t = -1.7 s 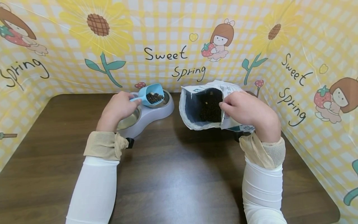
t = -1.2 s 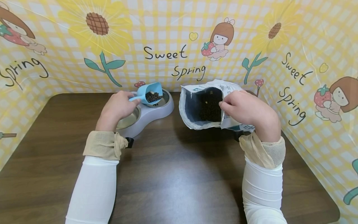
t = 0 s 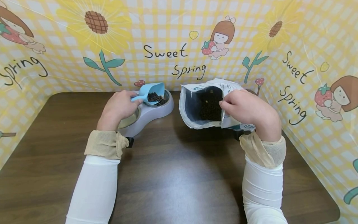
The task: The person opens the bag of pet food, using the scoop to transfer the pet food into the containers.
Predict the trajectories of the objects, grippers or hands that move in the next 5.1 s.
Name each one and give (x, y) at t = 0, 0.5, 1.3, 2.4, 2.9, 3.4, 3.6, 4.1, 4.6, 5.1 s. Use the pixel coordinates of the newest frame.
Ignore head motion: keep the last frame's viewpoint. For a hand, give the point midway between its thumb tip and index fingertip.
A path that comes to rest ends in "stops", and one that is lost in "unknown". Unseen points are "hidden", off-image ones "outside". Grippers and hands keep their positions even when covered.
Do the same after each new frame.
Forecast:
light blue plastic scoop: (150, 94) (151, 94) (151, 94) (149, 90) (149, 90) (152, 88) (153, 89) (155, 87) (160, 88) (161, 103)
left hand: (136, 98) (136, 97) (136, 99) (132, 100) (132, 100) (133, 100) (132, 100) (131, 99) (132, 100) (131, 112)

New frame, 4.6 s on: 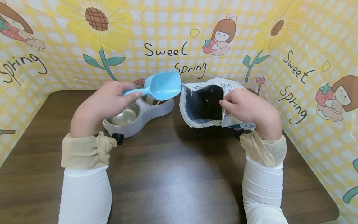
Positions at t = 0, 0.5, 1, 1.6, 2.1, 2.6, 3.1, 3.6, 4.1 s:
light blue plastic scoop: (160, 86) (161, 102) (181, 104) (196, 106) (196, 104) (198, 106) (199, 109) stops
left hand: (132, 98) (131, 111) (153, 112) (178, 115) (180, 115) (182, 117) (184, 120) (185, 120) (187, 121)

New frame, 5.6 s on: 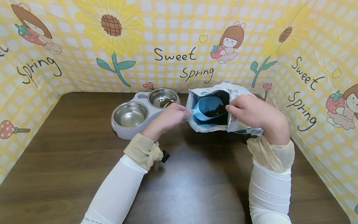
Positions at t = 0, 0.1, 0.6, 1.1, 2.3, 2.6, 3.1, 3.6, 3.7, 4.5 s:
light blue plastic scoop: (208, 109) (207, 109) (205, 108) (203, 107) (185, 107) (181, 106) (165, 101) (157, 94) (154, 93) (149, 93)
left hand: (184, 116) (183, 116) (180, 114) (175, 113) (151, 112) (147, 110) (134, 107) (128, 102) stops

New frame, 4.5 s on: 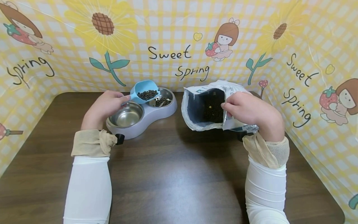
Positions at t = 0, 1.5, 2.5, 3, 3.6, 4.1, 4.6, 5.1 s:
left hand: (123, 102) (130, 99) (134, 97) stops

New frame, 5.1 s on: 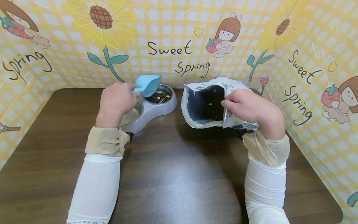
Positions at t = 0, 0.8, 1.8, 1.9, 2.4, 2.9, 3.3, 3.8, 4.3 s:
light blue plastic scoop: (147, 85) (152, 81) (161, 93) (163, 94) (184, 102) (196, 104) (200, 104) (203, 105) (203, 108)
left hand: (132, 93) (129, 94) (128, 103) (128, 104) (150, 109) (175, 113) (182, 114) (187, 116) (188, 118)
right hand: (222, 107) (221, 107) (220, 105) (221, 105) (229, 105) (231, 106) (229, 106) stops

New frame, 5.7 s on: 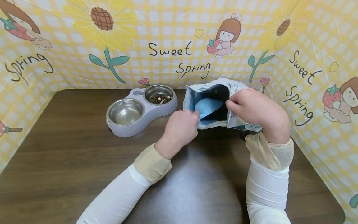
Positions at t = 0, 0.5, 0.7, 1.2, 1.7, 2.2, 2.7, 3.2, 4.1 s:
left hand: (188, 120) (190, 121) (189, 121) (188, 118) (185, 116) (182, 114) (183, 113) (181, 110) (172, 110)

